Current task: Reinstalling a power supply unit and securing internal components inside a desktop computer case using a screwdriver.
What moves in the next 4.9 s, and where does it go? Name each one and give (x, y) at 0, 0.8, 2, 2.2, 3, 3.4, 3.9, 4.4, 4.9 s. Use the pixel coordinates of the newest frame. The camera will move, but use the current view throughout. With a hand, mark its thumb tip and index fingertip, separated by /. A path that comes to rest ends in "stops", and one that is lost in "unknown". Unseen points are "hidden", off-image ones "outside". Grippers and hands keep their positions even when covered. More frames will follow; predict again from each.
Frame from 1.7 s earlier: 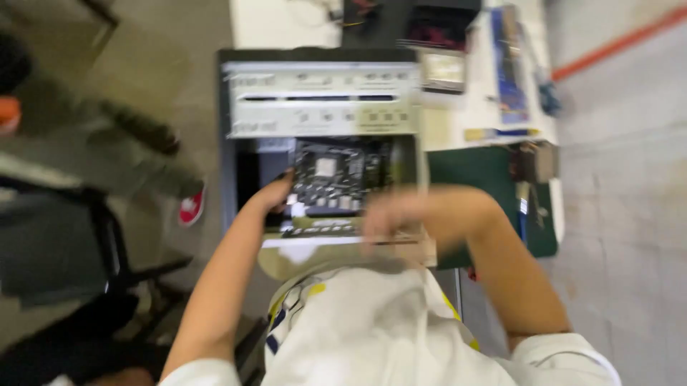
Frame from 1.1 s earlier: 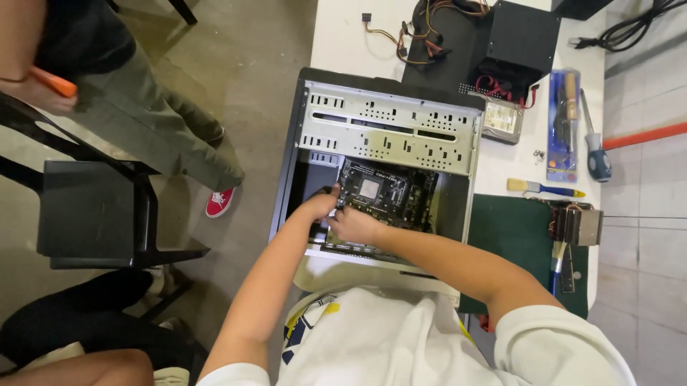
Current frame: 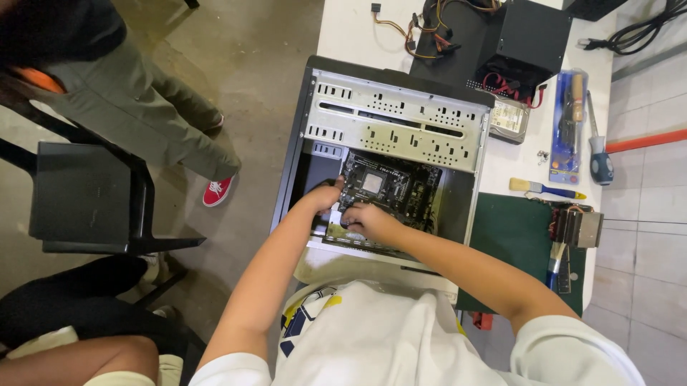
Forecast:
right hand: (348, 229)/(344, 221) (340, 225)/(340, 217) (391, 198)/(393, 188) (405, 199)/(424, 185) (428, 216)/(424, 217) (434, 235)/(427, 228) (422, 234)/(430, 220) (434, 218)/(439, 217) (433, 226)/(431, 207)

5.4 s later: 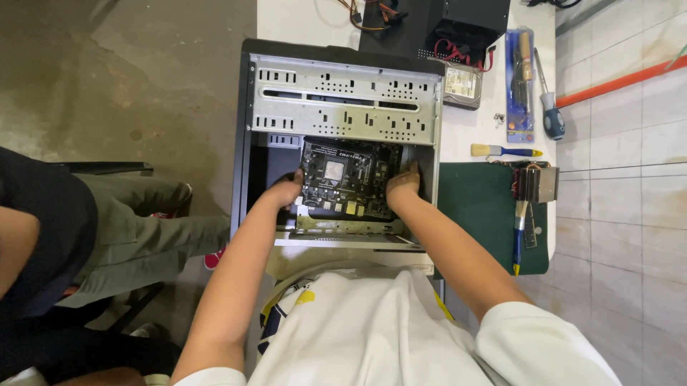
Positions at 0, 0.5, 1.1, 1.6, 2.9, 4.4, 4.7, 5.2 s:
left hand: (302, 168)/(294, 187) (301, 168)/(293, 188) (300, 169)/(293, 189) (300, 171)/(292, 192) (310, 175)/(292, 180) (320, 162)/(304, 191) (319, 166)/(302, 193) (321, 168)/(300, 191)
right hand: (408, 197)/(402, 189) (407, 199)/(401, 190) (402, 200)/(402, 200) (389, 213)/(397, 204) (381, 197)/(397, 181) (381, 186)/(403, 182) (378, 192)/(403, 184) (381, 194)/(405, 188)

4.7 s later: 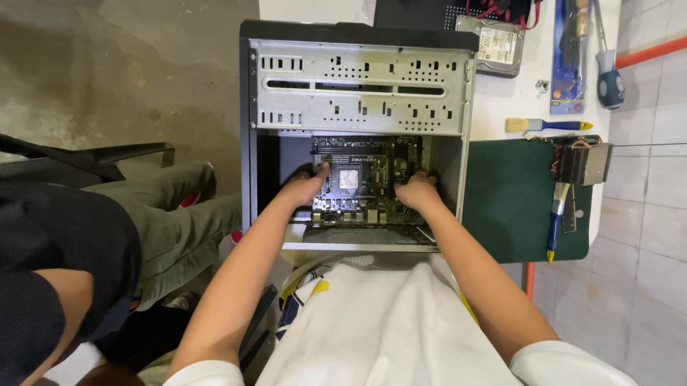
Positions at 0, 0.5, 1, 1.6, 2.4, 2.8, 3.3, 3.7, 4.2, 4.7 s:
left hand: (330, 165)/(315, 189) (332, 167)/(312, 187) (336, 168)/(315, 192) (336, 172)/(311, 181) (340, 172)/(313, 176) (339, 178)/(310, 183) (338, 171)/(311, 183) (335, 172)/(312, 182) (339, 172)/(310, 179) (341, 169)/(312, 180)
right hand: (396, 185)/(424, 174) (400, 185)/(427, 176) (400, 200)/(423, 186) (404, 196)/(420, 186) stops

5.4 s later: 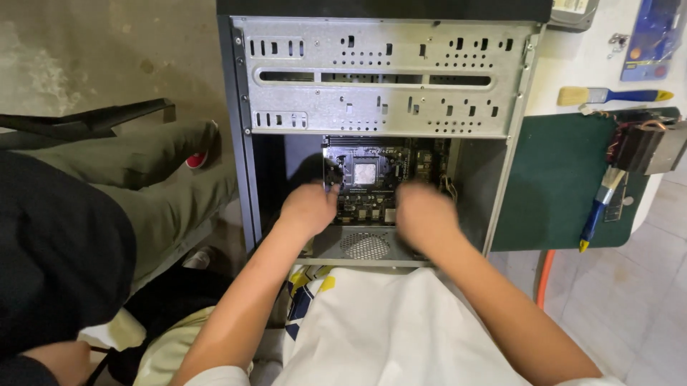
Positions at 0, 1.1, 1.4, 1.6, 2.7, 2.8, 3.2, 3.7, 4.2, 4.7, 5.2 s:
left hand: (340, 190)/(319, 197) (338, 187)/(322, 201) (333, 183)/(321, 200) (334, 186)/(321, 206) (277, 266)/(285, 259) (295, 246)/(316, 240) (295, 228)/(317, 227) (305, 233)/(324, 236) (322, 241)/(337, 243) (359, 230)/(368, 229) (379, 235)/(379, 232)
right hand: (405, 212)/(410, 194) (360, 243)/(355, 227) (363, 244)/(350, 231) (352, 241)/(350, 233) (389, 160)/(391, 157) (388, 162)/(391, 158) (381, 165)/(384, 157) (407, 162)/(401, 151) (405, 216)/(395, 217) (406, 212)/(404, 215) (431, 231)/(415, 226)

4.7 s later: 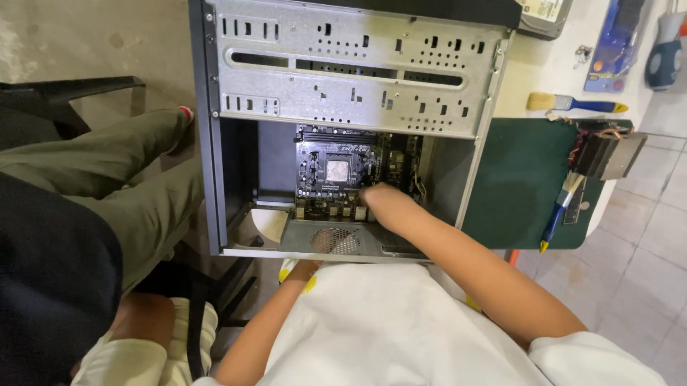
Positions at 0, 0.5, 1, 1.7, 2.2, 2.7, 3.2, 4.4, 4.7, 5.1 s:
left hand: (329, 226)/(339, 224) (349, 231)/(350, 228) (349, 235)/(353, 230) (349, 241)/(354, 238) (352, 242)/(355, 236) (348, 238)/(355, 235) (346, 242)/(346, 230) (341, 243)/(342, 235) (339, 248)/(341, 240) (317, 263)/(322, 254)
right hand: (375, 209)/(373, 212) (398, 228)/(383, 223) (393, 232)/(380, 231) (397, 241)/(373, 231) (396, 243)/(374, 234) (383, 243)/(370, 234) (379, 232)/(374, 213) (389, 231)/(390, 234) (386, 228)/(388, 234) (384, 232)/(384, 236)

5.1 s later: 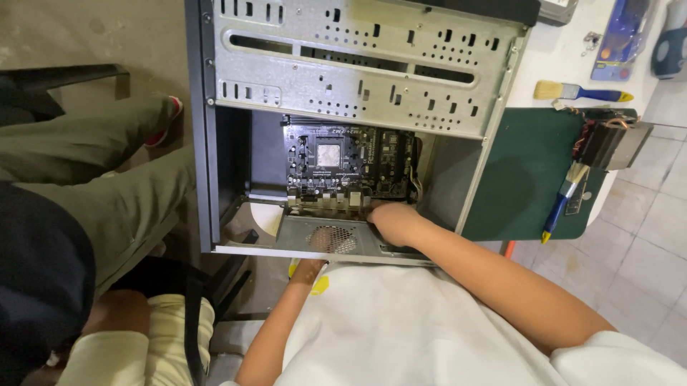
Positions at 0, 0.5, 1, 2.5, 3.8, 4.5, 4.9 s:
black motherboard: (349, 163) (347, 166) (345, 164) (351, 167) (361, 168) stops
left hand: (313, 256)/(317, 246) (300, 260)/(306, 252) (334, 256)/(339, 248) (344, 229)/(351, 227) (392, 239)/(375, 225) (392, 245)/(375, 222) (403, 246)/(379, 223)
right hand: (383, 226)/(382, 230) (375, 230)/(369, 222) (368, 233)/(357, 222) (428, 250)/(414, 229) (416, 253)/(406, 232) stops

